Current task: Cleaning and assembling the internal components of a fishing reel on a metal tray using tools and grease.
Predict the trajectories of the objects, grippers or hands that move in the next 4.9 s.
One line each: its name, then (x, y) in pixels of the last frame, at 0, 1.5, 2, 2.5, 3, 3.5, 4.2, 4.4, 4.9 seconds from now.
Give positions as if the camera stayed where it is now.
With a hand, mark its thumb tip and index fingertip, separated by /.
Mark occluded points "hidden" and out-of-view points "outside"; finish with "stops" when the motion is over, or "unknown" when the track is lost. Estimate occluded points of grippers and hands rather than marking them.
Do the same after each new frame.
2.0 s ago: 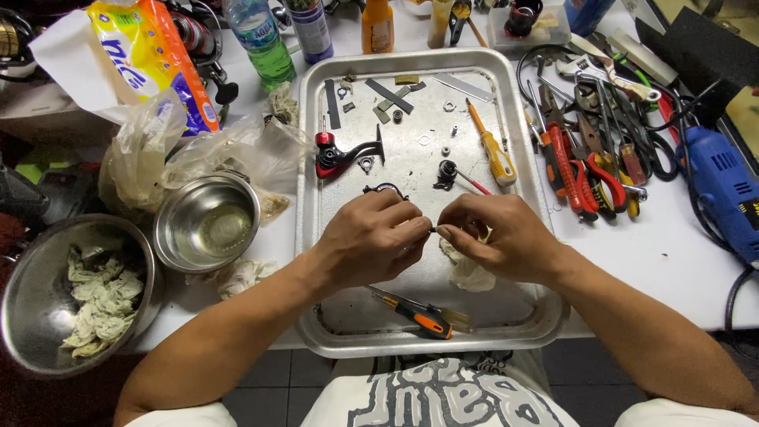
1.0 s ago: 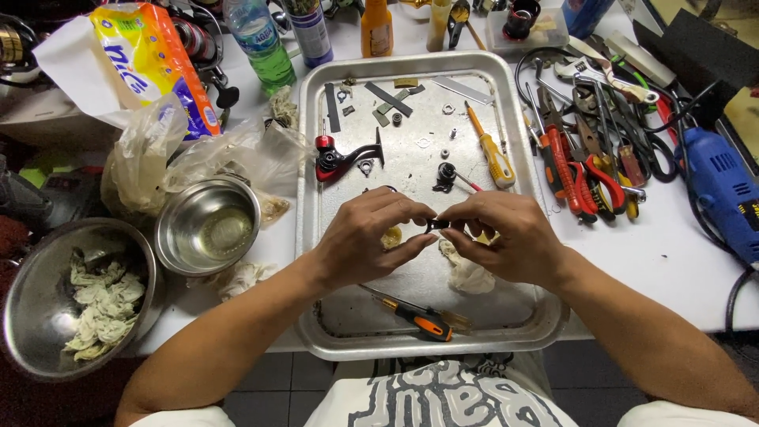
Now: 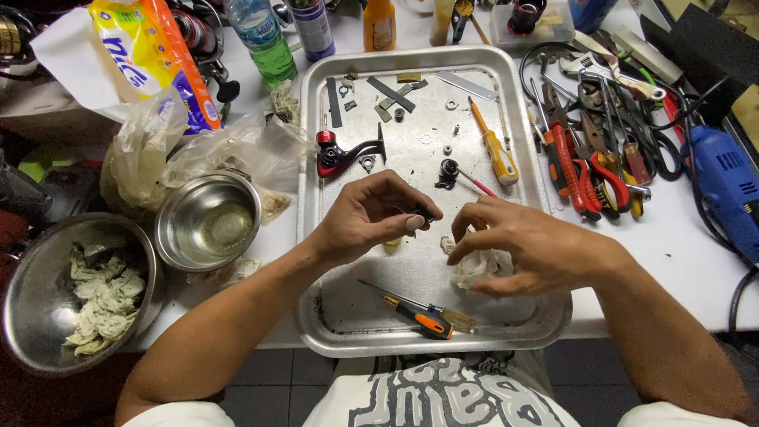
small black reel part: (423, 219) (434, 227) (431, 226) (432, 227) (430, 230) (431, 228) (429, 222) (436, 229) (437, 226)
crumpled stained white tissue: (474, 266) (448, 236) (459, 245) (457, 245) (458, 247) (465, 245) (458, 232) (451, 247) (447, 244)
left hand: (424, 221)/(429, 203) (436, 240)/(440, 221) (434, 236)/(439, 217) (434, 237)/(438, 218) (435, 239)/(438, 222) (436, 235)/(438, 222) (434, 234)/(441, 214) (433, 241)/(435, 215) (439, 238)/(441, 224)
right hand: (470, 285)/(455, 265) (453, 232)/(442, 236) (451, 227)/(440, 226) (445, 232)/(438, 230) (444, 225)/(439, 228) (440, 228)/(439, 230) (466, 220)/(465, 216) (453, 230)/(452, 226) (441, 226)/(444, 224)

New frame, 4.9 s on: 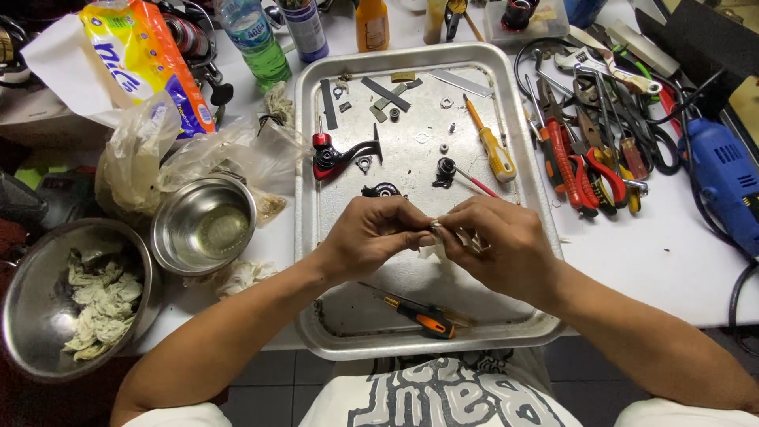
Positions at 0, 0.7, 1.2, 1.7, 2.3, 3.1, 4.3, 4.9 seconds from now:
crumpled stained white tissue: (441, 244) (446, 235) (448, 248) (456, 237) (455, 234) (458, 246) (446, 242) (450, 235)
left hand: (434, 238)/(436, 224) (429, 226)/(432, 214) (432, 234)/(437, 225) (425, 218)/(429, 209) (425, 222)/(431, 216) (428, 227)/(431, 224) (431, 240)/(435, 221) (428, 233)/(433, 220)
right hand: (435, 226)/(439, 225) (446, 217)/(444, 213) (440, 225)/(445, 223) (451, 213)/(452, 207) (452, 220)/(445, 214) (437, 228)/(431, 232) (444, 222)/(438, 226) (454, 219)/(446, 215)

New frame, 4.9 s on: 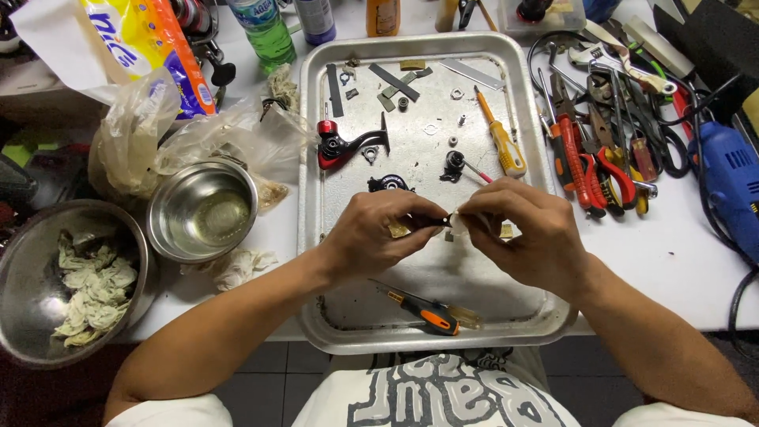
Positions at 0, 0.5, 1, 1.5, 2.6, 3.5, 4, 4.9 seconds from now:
crumpled stained white tissue: (460, 230) (462, 241) (466, 250) (477, 241) (475, 229) (455, 244) (458, 243) (455, 237)
right hand: (465, 214)/(458, 210) (460, 223)/(451, 223) (456, 227)/(449, 231) (469, 230)/(456, 235) (476, 207)/(465, 202) (457, 214)/(446, 219) (459, 214)/(450, 222) (457, 216)/(451, 210)

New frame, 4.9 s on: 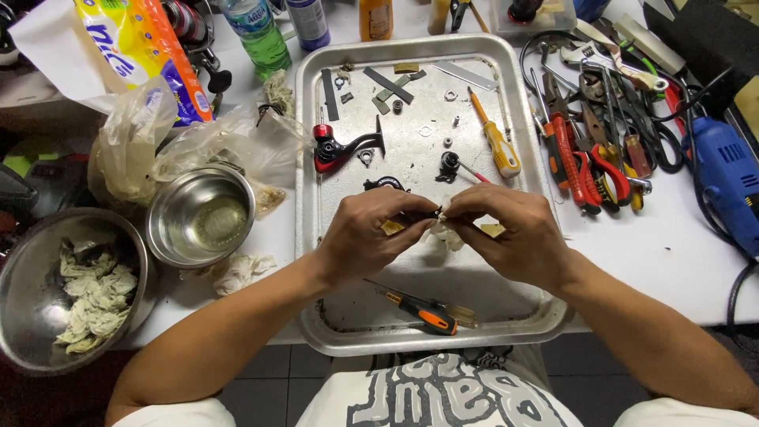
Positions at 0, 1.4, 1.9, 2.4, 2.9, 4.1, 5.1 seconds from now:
small black reel part: (436, 213) (438, 216) (443, 227) (439, 236) (442, 251) (433, 241) (431, 251)
crumpled stained white tissue: (447, 236) (450, 236) (441, 260) stops
left hand: (428, 222)/(431, 208) (430, 219)/(436, 215) (437, 234)/(445, 230) (437, 241)/(445, 218) (443, 260)/(444, 246) (438, 255)/(443, 252) (441, 243)/(436, 253)
right hand: (452, 216)/(445, 210) (451, 215)/(441, 216) (447, 246)/(444, 234) (453, 242)/(444, 223) (451, 258)/(449, 245) (444, 249)/(426, 231) (442, 244)/(433, 234)

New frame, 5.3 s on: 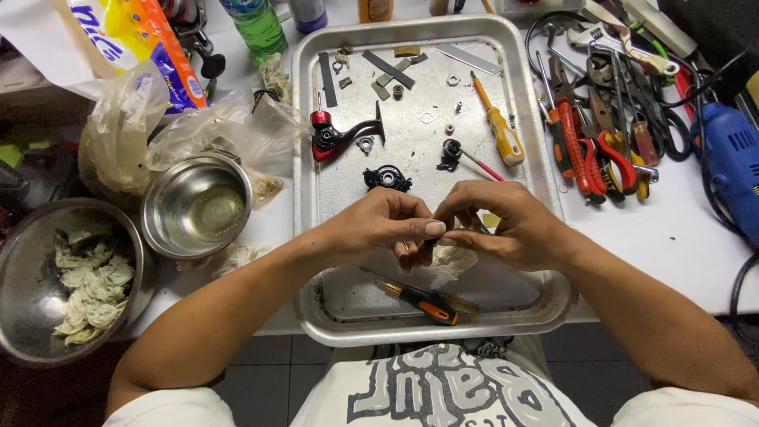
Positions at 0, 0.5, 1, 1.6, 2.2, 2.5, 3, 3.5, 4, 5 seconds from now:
small black reel part: (432, 240) (429, 219) (398, 183) (396, 185) (405, 189) (409, 187) (411, 187) (417, 203) (422, 214) (425, 225)
orange and black screwdriver: (422, 304) (422, 304) (422, 304) (422, 304) (422, 304) (422, 304) (431, 301) (501, 191) (496, 188) (495, 200)
screwdriver with clear amber handle: (436, 297) (436, 297) (436, 297) (436, 297) (418, 294) (420, 266) (437, 271) stops
left hand: (441, 230)/(438, 241) (428, 210)/(431, 195) (398, 164)/(409, 156) (394, 158)/(395, 159) (404, 173)/(412, 158) (403, 177)/(410, 164) (403, 174)/(408, 166) (412, 192)/(412, 186) (418, 203)/(420, 197) (422, 210)/(418, 206)
right hand: (443, 233)/(433, 220) (435, 202)/(418, 184) (475, 135)/(478, 132) (453, 247)/(453, 240) (441, 298)/(436, 284) (445, 284)/(443, 259) (433, 315)/(429, 294) (510, 196)/(507, 172) (501, 191)/(496, 174) (499, 198)/(494, 184)

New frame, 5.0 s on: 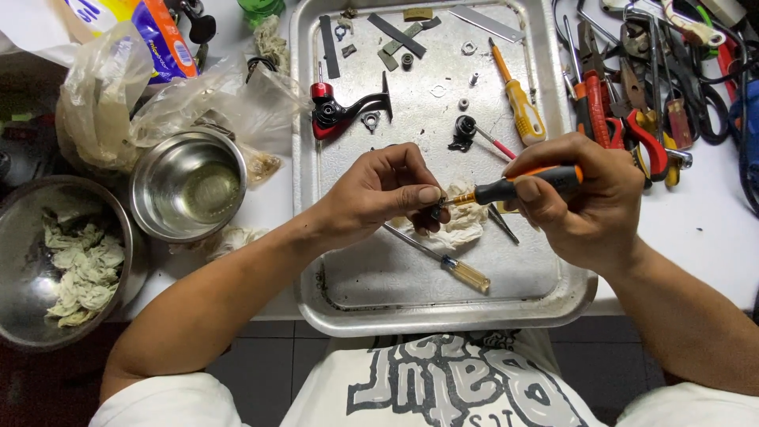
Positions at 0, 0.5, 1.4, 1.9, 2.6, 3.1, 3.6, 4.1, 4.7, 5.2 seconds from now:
orange and black screwdriver: (516, 187) (518, 211) (526, 181) (515, 187) (508, 178) (514, 175) (506, 174) (512, 189) (514, 195) (510, 186)
left hand: (432, 196)/(429, 192) (433, 194)/(424, 189) (434, 200)/(447, 172) (435, 205)/(448, 176) (436, 210)/(449, 178) (435, 207)/(448, 176) (435, 212)/(450, 180) (435, 208)/(448, 174) (434, 204)/(447, 165) (435, 208)/(448, 166)
right hand: (521, 185)/(514, 169) (514, 215)/(521, 193) (534, 171)/(530, 160) (517, 176)/(513, 168) (512, 158)/(507, 165) (522, 156)/(516, 160) (512, 152)/(507, 162) (517, 179)/(514, 173) (520, 189)/(516, 177) (514, 172)/(511, 171)

